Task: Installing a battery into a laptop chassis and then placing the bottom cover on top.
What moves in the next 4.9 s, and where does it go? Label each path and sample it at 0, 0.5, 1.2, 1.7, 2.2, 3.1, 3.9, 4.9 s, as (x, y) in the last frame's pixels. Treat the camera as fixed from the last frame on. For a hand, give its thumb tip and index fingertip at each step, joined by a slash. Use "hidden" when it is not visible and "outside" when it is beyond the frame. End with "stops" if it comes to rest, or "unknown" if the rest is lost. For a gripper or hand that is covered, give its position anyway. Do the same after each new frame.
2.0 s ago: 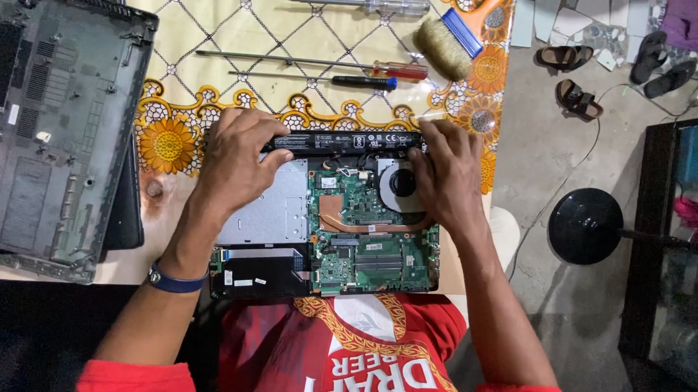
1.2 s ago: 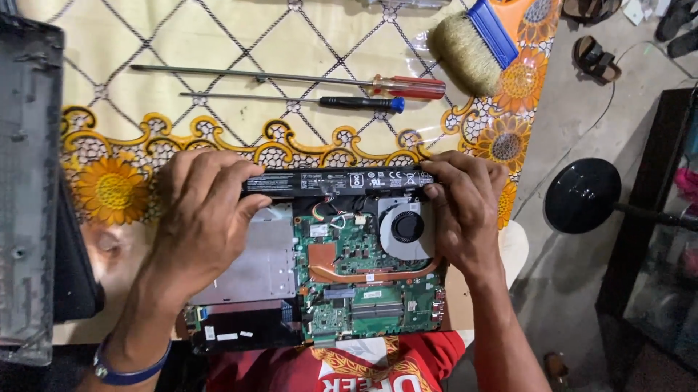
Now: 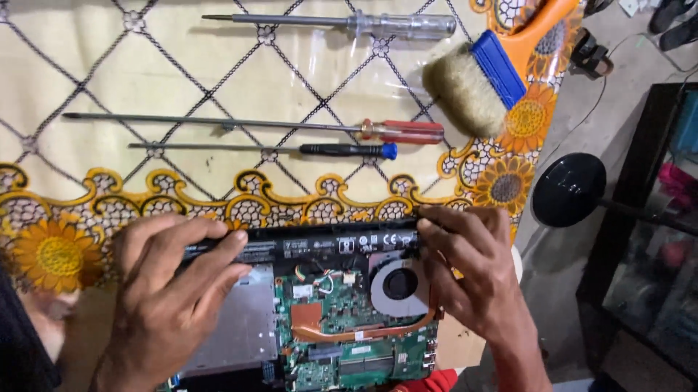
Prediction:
long black laptop battery: (294, 245) (295, 249) (294, 263) (292, 261) (292, 259) (295, 267) (288, 248) (291, 247)
left hand: (248, 264)/(242, 233) (249, 261)/(240, 237) (237, 308)/(232, 268) (228, 288)/(229, 260) (219, 278)/(237, 254) (216, 307)/(213, 272) (226, 270)/(214, 247) (287, 264)/(283, 249)
right hand: (427, 250)/(418, 231) (406, 249)/(414, 222) (408, 237)/(416, 217) (411, 241)/(417, 222) (412, 243)/(415, 221) (406, 248)/(416, 226) (406, 258)/(403, 227) (406, 255)/(425, 247)

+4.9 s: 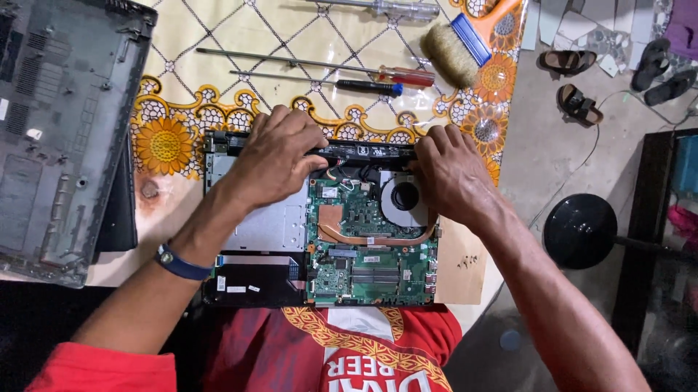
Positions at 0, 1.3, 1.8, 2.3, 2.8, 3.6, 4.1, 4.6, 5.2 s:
left hand: (322, 161)/(320, 150) (324, 155)/(325, 147) (329, 159)/(326, 154) (323, 153)/(335, 148) (321, 159)/(332, 141) (318, 143)/(339, 131) (330, 145)/(345, 131) (336, 137)/(344, 122) (342, 157)/(341, 144)
right hand: (411, 169)/(426, 163) (442, 154)/(435, 139) (416, 173)/(421, 142) (415, 167)/(415, 147) (421, 159)/(421, 141) (448, 152)/(448, 139) (422, 153)/(419, 139) (409, 159)/(415, 135) (396, 138)/(398, 125)

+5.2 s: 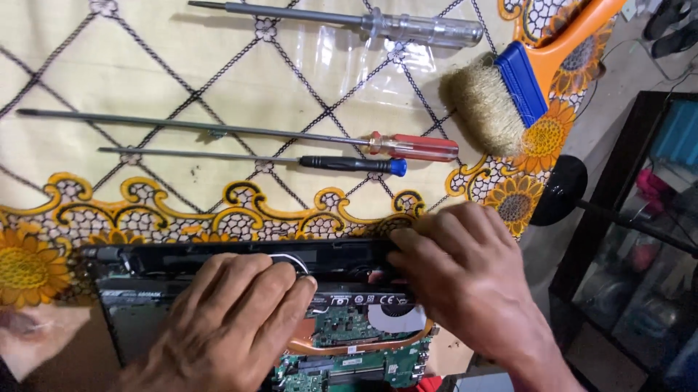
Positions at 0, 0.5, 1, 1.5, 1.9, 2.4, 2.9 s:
long black laptop battery: (277, 301) (263, 310) (274, 278) (279, 263) (278, 266) (269, 267) (286, 269)
left hand: (308, 313)/(306, 284) (285, 312)/(291, 291) (289, 279)/(304, 259) (288, 274)/(304, 246) (182, 273)/(178, 246) (156, 282)/(134, 249) (164, 275)/(141, 250)
right hand: (391, 256)/(394, 234) (400, 254)/(393, 242) (418, 288)/(420, 265) (408, 273)/(423, 256) (400, 284)/(418, 257) (403, 279)/(414, 257) (407, 289)/(433, 260)

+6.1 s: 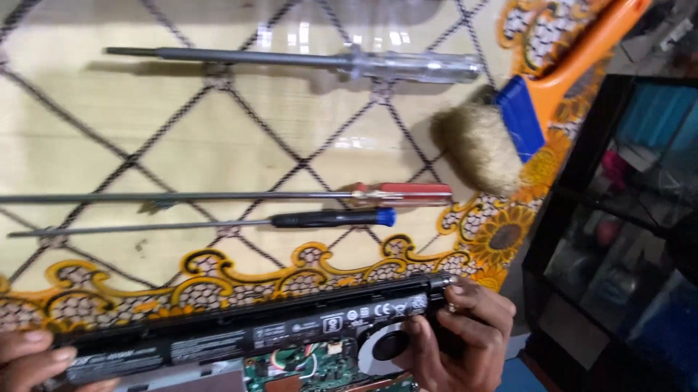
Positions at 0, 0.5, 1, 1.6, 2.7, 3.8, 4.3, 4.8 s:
long black laptop battery: (260, 335) (257, 337) (282, 345) (247, 335) (244, 336) (245, 348) (249, 343) (253, 343)
right hand: (418, 319)/(444, 319) (430, 325)/(459, 292) (443, 337)/(449, 302) (399, 340)/(405, 288) (380, 352)/(379, 298) (383, 350)/(392, 305) (381, 345)/(394, 302) (392, 330)/(400, 300)

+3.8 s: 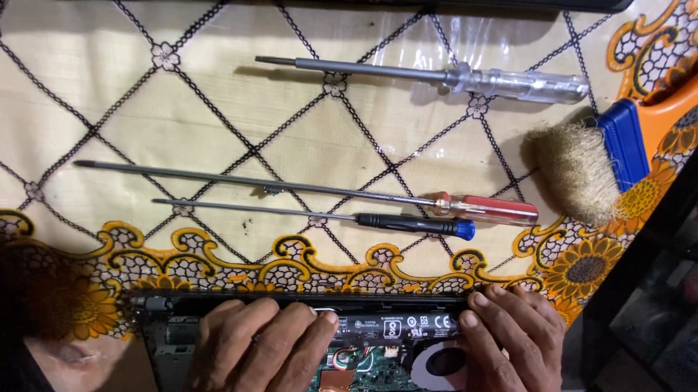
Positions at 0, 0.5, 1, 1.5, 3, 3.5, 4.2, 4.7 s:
long black laptop battery: (321, 329) (323, 325) (323, 327) (322, 328) (318, 323) (300, 338) (312, 361) (322, 367)
left hand: (342, 364)/(328, 315) (352, 380)/(332, 315) (215, 337)/(205, 305) (210, 332)/(198, 308) (190, 323)/(151, 307) (180, 378)/(172, 318) outside/(183, 327) outside/(181, 317)
right hand: (451, 357)/(462, 314) (448, 353)/(463, 312) (454, 342)/(465, 313) (460, 339)/(467, 316) (459, 340)/(461, 308) (457, 343)/(461, 325) (489, 360)/(479, 359) (474, 380)/(473, 361)

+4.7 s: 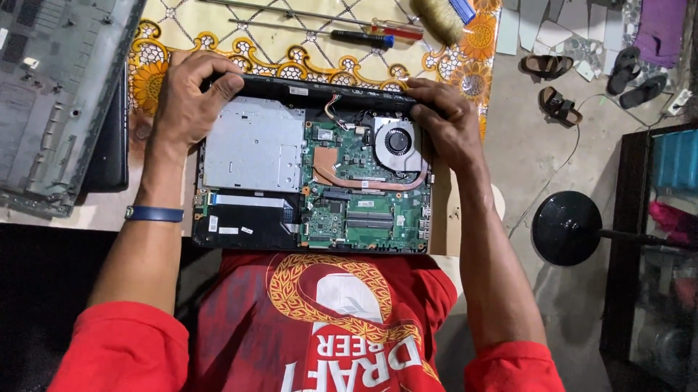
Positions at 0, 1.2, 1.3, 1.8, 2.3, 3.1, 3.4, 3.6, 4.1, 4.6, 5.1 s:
long black laptop battery: (321, 94) (327, 72) (327, 72) (324, 72) (323, 79) (321, 78) (321, 65) (323, 68) (324, 77) (318, 114) (317, 107)
left hand: (240, 84)/(239, 79) (251, 58)/(237, 55) (251, 55)/(241, 56) (255, 56)/(245, 63) (251, 66)/(242, 72) (252, 71)/(243, 67) (251, 64)/(237, 53) (258, 71)/(243, 55) (252, 88)/(236, 64) (226, 155)/(218, 120) (229, 139)/(222, 113)
right hand: (414, 109)/(409, 89) (440, 90)/(433, 72) (446, 89)/(442, 69) (420, 87)/(416, 76) (420, 95)/(414, 86) (412, 96)/(414, 80) (416, 86)/(424, 68) (416, 82)/(422, 69) (419, 85)/(421, 73) (418, 91)/(421, 83) (419, 88)/(421, 82)

